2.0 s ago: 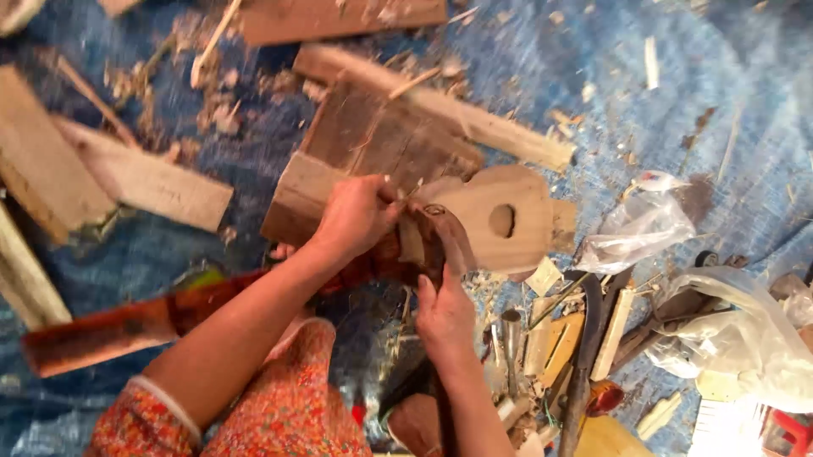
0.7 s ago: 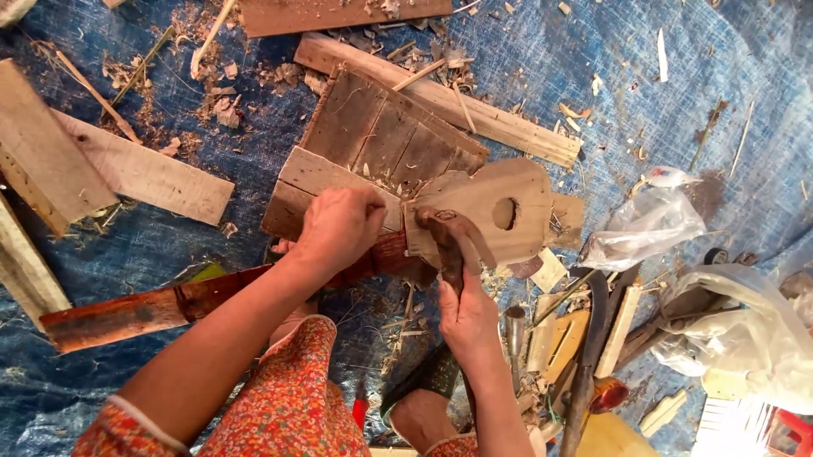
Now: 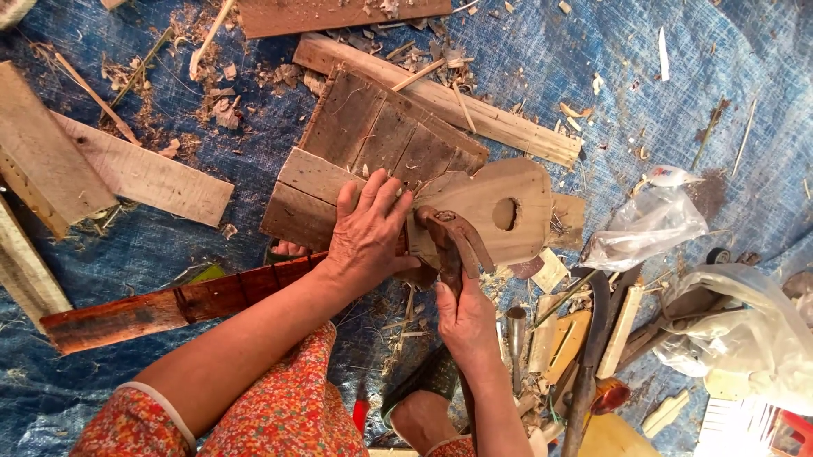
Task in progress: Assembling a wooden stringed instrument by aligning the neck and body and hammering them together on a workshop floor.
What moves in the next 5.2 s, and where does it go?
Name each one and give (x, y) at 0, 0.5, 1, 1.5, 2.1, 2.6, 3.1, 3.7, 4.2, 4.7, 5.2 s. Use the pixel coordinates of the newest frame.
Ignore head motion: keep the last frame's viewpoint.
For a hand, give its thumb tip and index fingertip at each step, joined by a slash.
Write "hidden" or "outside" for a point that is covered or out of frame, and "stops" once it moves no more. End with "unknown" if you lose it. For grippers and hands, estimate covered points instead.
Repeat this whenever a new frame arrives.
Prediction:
claw hammer: (455, 282) (455, 276) (445, 279) (448, 280) (496, 294) (448, 360) (414, 328) stops
guitar-shaped wooden body with sound hole: (485, 213) (485, 213) (485, 213) (485, 213) (485, 213) (485, 213) (488, 224) (486, 221) (508, 172) (491, 164) (483, 164)
long red-stained wooden neck: (229, 294) (227, 299) (222, 304) (225, 312) (246, 304) (358, 291) (349, 297) (274, 303) (223, 255) (189, 232) (201, 233)
left hand: (412, 265)/(408, 194) (412, 263)/(402, 195) (413, 259)/(404, 193) (419, 261)/(405, 201) (416, 259)/(420, 191) (412, 251)/(417, 192) (414, 264)/(421, 199) (284, 301)/(283, 291) (283, 236)/(284, 226) (272, 210)/(278, 201) (302, 214)/(299, 172)
right hand: (439, 285)/(459, 253) (444, 279)/(459, 228) (427, 285)/(441, 229) (429, 280)/(452, 244) (489, 270)/(520, 234) (476, 325)/(470, 311) (519, 252)/(508, 248) (524, 254)/(525, 241) (546, 208)/(547, 195) (538, 203)/(536, 191) (536, 204)/(536, 194)

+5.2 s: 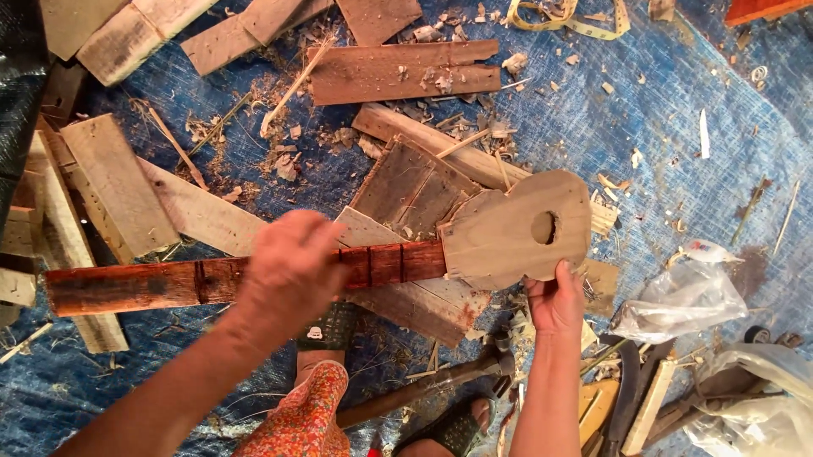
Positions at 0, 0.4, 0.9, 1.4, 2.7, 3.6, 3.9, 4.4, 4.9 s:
guitar-shaped wooden body with sound hole: (517, 231) (511, 231) (512, 236) (511, 235) (500, 255) (504, 253) (501, 253) (501, 254) (508, 256)
long red-stained wooden neck: (248, 278) (242, 275) (242, 275) (242, 273) (235, 262) (234, 219) (229, 221) (225, 224) (278, 227)
left hand: (341, 265)/(343, 228) (416, 271)/(427, 229) (430, 285)/(435, 218) (442, 283)/(439, 211) (405, 258)/(406, 238) (403, 254)/(415, 226) (417, 284)/(423, 220) (424, 283)/(432, 223) (438, 239)/(428, 223)
right hand: (565, 264)/(565, 254) (559, 264)/(560, 252) (557, 268)/(556, 258) (556, 270)/(555, 260) (444, 287)/(441, 217) (444, 285)/(441, 218) (443, 283)/(453, 203) (463, 288)/(491, 219) (452, 298)/(447, 236)

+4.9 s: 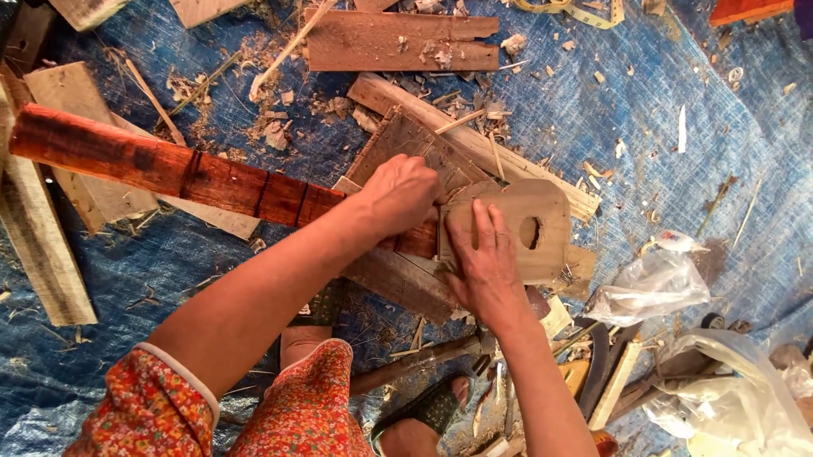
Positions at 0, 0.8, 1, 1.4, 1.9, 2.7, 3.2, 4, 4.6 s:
guitar-shaped wooden body with sound hole: (504, 231) (507, 223) (507, 221) (506, 223) (504, 225) (515, 226) (552, 258) (538, 254) (532, 228)
left hand: (435, 215)/(425, 199) (429, 218)/(446, 198) (431, 229)/(447, 195) (439, 232)/(448, 200) (422, 208)/(444, 209) (442, 223)/(432, 225) (477, 224)/(478, 282) (481, 248)/(486, 261) (471, 238)/(483, 261)
right hand: (447, 274)/(447, 210) (470, 271)/(471, 209) (471, 268)/(476, 206) (472, 267)/(467, 225) (475, 274)/(466, 232) (473, 271)/(466, 246) (561, 303)/(543, 268) (561, 324)/(548, 310) (480, 376)/(478, 369)

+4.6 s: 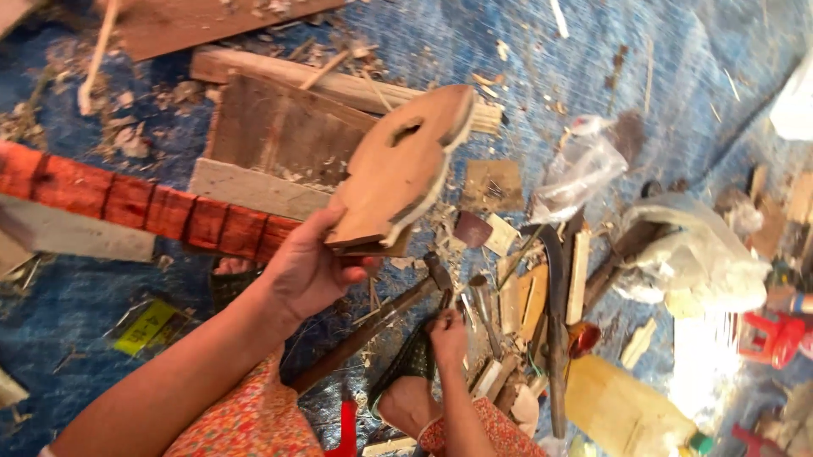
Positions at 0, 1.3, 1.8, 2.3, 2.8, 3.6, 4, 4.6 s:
guitar-shaped wooden body with sound hole: (400, 169) (418, 185) (422, 191) (428, 201) (427, 209) (412, 201) stops
thin wooden stick: hidden hidden hidden (466, 356) (440, 373) (436, 350) (428, 351) (416, 353)
left hand: (340, 200)/(367, 219) (364, 223)/(402, 243) (368, 228)/(410, 246) (386, 247)/(412, 247) (397, 263)/(411, 259) (392, 264)/(406, 258) (391, 266)/(403, 262) (384, 263)/(393, 260)

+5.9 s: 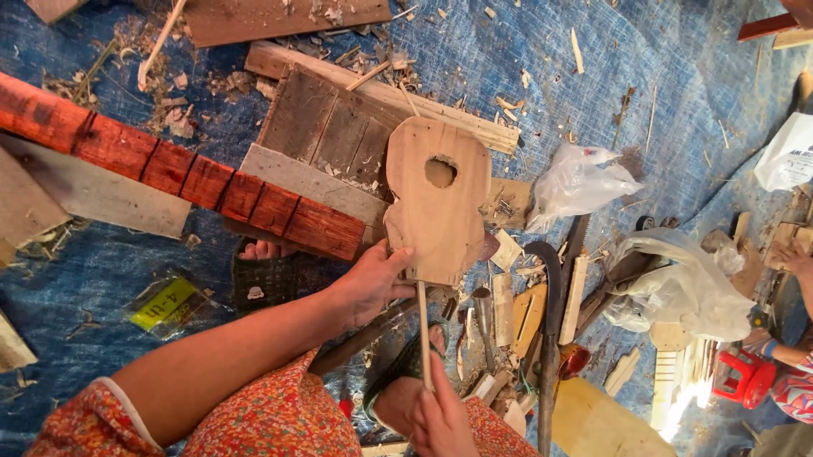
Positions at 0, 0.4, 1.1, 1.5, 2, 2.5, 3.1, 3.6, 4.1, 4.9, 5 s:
guitar-shaped wooden body with sound hole: (437, 201) (454, 222) (453, 213) (441, 203) (435, 194) (425, 185) (406, 179) (415, 192) (419, 190) (414, 198) (413, 200)
long red-stained wooden neck: (171, 169) (171, 169) (187, 162) (167, 259) (150, 286) (146, 298) (120, 274) (114, 237) (97, 201) (101, 228) (100, 227)
left hand: (409, 251)/(415, 250) (413, 272)/(422, 261) (303, 243)/(325, 184) (329, 278)/(335, 204) (320, 271)/(314, 207) (318, 260)/(306, 203) (318, 244)/(309, 202) (311, 235)/(309, 184) (308, 231)/(322, 174) (329, 235)/(326, 181) (329, 234)/(327, 180)
right hand: (418, 396)/(428, 351) (498, 352)/(503, 326) (468, 260)/(467, 251) (462, 246)/(453, 234) (456, 236)/(456, 228) (439, 232)/(441, 226) (419, 224)/(425, 216) (420, 238)/(424, 231) (422, 237)/(425, 243) (363, 242)/(352, 175) (362, 241)/(351, 175)

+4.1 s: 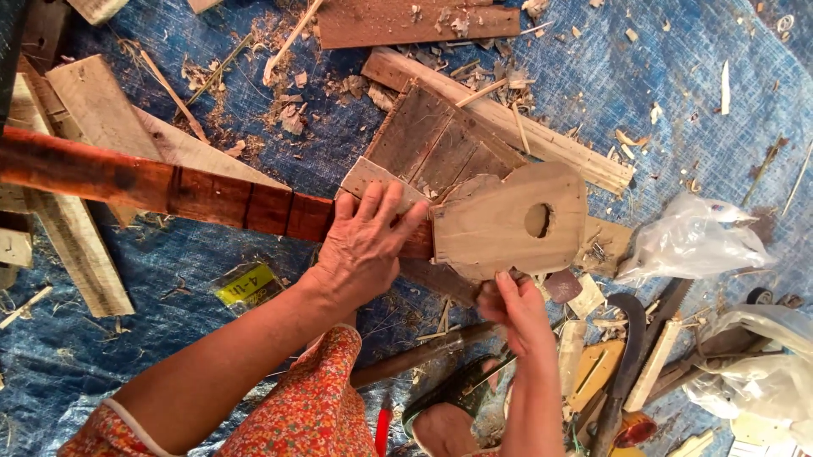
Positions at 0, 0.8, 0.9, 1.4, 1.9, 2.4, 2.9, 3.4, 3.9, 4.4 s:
guitar-shaped wooden body with sound hole: (511, 222) (509, 240) (508, 242) (503, 242) (504, 241) (503, 244) (503, 246) (504, 244) stops
long red-stained wooden neck: (216, 198) (214, 223) (215, 221) (214, 228) (218, 218) (217, 221) (216, 223) (218, 220) (227, 207) (225, 182)
left hand: (392, 250)/(420, 200) (410, 257)/(422, 207) (411, 256)/(423, 206) (402, 258)/(413, 220) (409, 249)/(424, 211) (409, 263)/(430, 195) (421, 265)/(435, 204) (415, 263)/(437, 194) (379, 254)/(407, 207) (378, 235)/(393, 209)
right hand: (503, 274)/(503, 278) (443, 271)/(448, 201) (441, 269)/(447, 202) (438, 268)/(450, 198) (438, 267)/(447, 199) (443, 278)/(469, 207) (442, 281)/(459, 218) (441, 280)/(460, 219) (444, 278)/(446, 226) (444, 278)/(443, 230)

